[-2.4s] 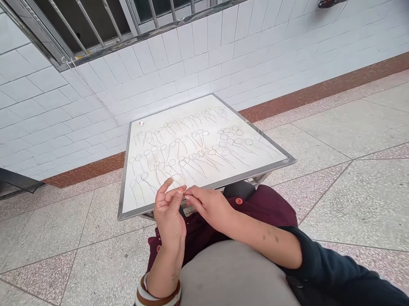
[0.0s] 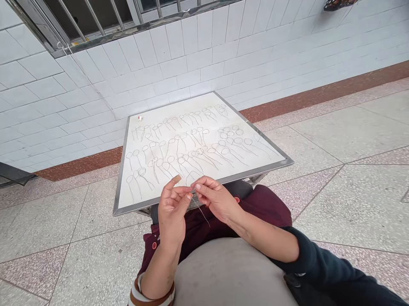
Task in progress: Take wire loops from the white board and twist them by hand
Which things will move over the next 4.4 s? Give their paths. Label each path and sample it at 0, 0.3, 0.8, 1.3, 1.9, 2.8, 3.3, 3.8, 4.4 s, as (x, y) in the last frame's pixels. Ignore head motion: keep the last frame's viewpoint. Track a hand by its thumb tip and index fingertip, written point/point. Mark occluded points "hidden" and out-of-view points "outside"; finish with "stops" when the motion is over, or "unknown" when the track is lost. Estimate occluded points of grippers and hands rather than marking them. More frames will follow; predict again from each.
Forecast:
thin wire loop: (193, 185) (194, 184) (188, 182) (181, 180) (179, 177) (152, 182) (184, 184) (213, 134) hidden
left hand: (191, 193)/(179, 177) (185, 189)/(182, 178) (186, 187)/(179, 180) (181, 187)/(171, 180) (179, 183)/(169, 176) (150, 186)/(138, 179) (177, 180)/(168, 172) (164, 181)/(161, 177) (169, 182)/(168, 177)
right hand: (195, 184)/(196, 188) (196, 185)/(197, 188) (195, 187)/(192, 198) (186, 198)/(186, 202) (187, 195)/(185, 200) (189, 206)/(187, 208) (193, 196)/(194, 199) (216, 139)/(215, 141) unknown

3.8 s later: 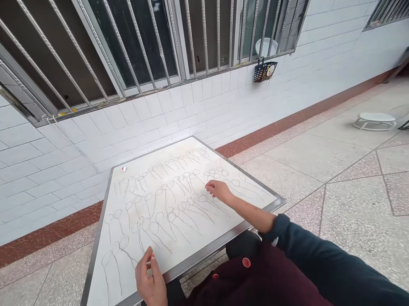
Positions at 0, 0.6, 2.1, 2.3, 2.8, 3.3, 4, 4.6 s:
thin wire loop: (203, 182) hidden (196, 167) stops
thin wire loop: hidden hidden (213, 178) (213, 178) (212, 179) (210, 177) (205, 169) (193, 229)
left hand: (153, 257)/(150, 249) (161, 255)/(159, 247) (161, 256)/(160, 247) (162, 256)/(161, 247) (162, 255)/(161, 246) (162, 256)/(161, 246) (163, 257)/(162, 247) (185, 251)/(175, 233)

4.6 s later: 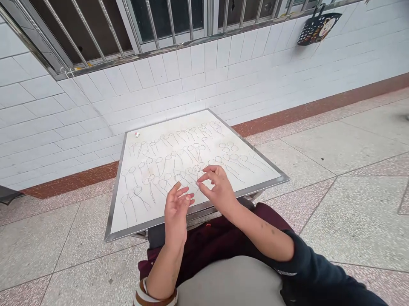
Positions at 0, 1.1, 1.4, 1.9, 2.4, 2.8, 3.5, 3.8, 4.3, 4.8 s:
thin wire loop: (197, 181) (188, 217) (188, 224) (189, 228) (190, 229) (187, 221) (165, 212) (168, 211) (175, 214) (178, 214)
left hand: (188, 195)/(181, 184) (173, 220)/(172, 207) (186, 228)/(174, 206) (186, 227)/(173, 206) (187, 226)/(176, 206) (183, 221)/(172, 206) (169, 215)/(157, 204) (172, 215)/(159, 204) (176, 216)/(166, 203) (183, 217)/(173, 203)
right hand: (198, 183)/(198, 183) (195, 209)/(196, 213) (192, 219)/(193, 225) (191, 219)/(189, 230) (191, 227)/(189, 222) (192, 224)/(190, 221) (186, 236)/(186, 225) (183, 231)/(180, 233) (191, 230)/(183, 234) (184, 230)/(186, 223)

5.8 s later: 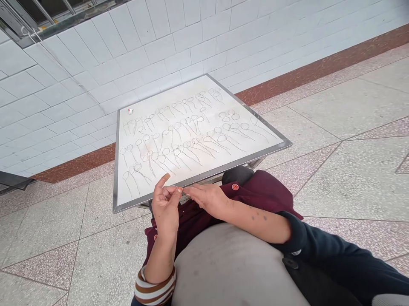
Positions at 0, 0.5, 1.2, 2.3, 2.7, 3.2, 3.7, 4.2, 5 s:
thin wire loop: (178, 185) (179, 185) (184, 187) (183, 187) (179, 187) (181, 184) (177, 184) (169, 185) (159, 184)
left hand: (181, 187)/(169, 175) (183, 187)/(171, 175) (186, 188)/(176, 175) (184, 188)/(172, 175) (180, 188)/(166, 177) (182, 186)/(158, 171) (180, 187)/(161, 174) (175, 187)/(158, 174) (168, 187)/(150, 176)
right hand: (192, 194)/(184, 194) (194, 196)/(181, 193) (192, 193)/(191, 198) (190, 196)/(190, 202) (190, 196)/(188, 198) (190, 196)/(189, 201) (190, 198)/(185, 202) (189, 202)/(181, 202) (189, 204)/(180, 206)

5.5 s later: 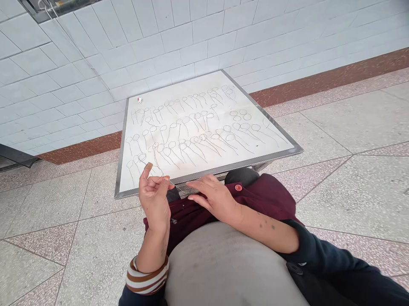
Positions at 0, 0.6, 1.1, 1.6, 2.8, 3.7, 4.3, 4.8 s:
thin wire loop: (159, 173) (166, 169) (167, 166) (166, 166) (201, 175) (202, 172) (191, 179) (191, 179)
left hand: (168, 176)/(150, 163) (183, 179)/(182, 174) (183, 180)/(182, 175) (182, 180)/(181, 175) (203, 191)/(205, 194) (193, 188)/(195, 180) (190, 185)/(181, 175) (189, 184)/(182, 174)
right hand: (190, 197)/(187, 188) (194, 191)/(186, 190) (196, 189)/(187, 188) (196, 190)/(189, 191) (198, 179)/(194, 181) (198, 178)/(201, 171) (193, 189)/(195, 179) (193, 188)/(194, 188)

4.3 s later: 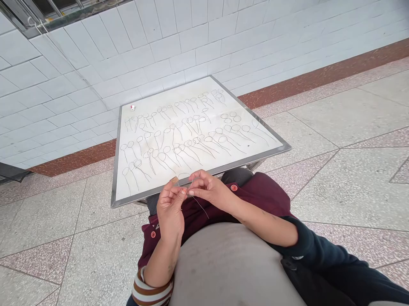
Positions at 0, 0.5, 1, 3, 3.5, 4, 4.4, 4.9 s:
thin wire loop: (185, 183) (184, 183) (178, 183) (209, 110) stops
thin wire loop: hidden hidden hidden (228, 117) (228, 117) (228, 117) (219, 111) (198, 146)
left hand: (185, 189)/(176, 179) (184, 188)/(177, 178) (178, 184)/(166, 175) (148, 176)/(143, 171) unknown
right hand: (188, 193)/(189, 182) (188, 191)/(189, 192) (189, 189)/(187, 192) (208, 137)/(206, 139) (228, 118)/(230, 115) (226, 119)/(228, 116) (223, 112)/(222, 113) (203, 150)/(204, 151)

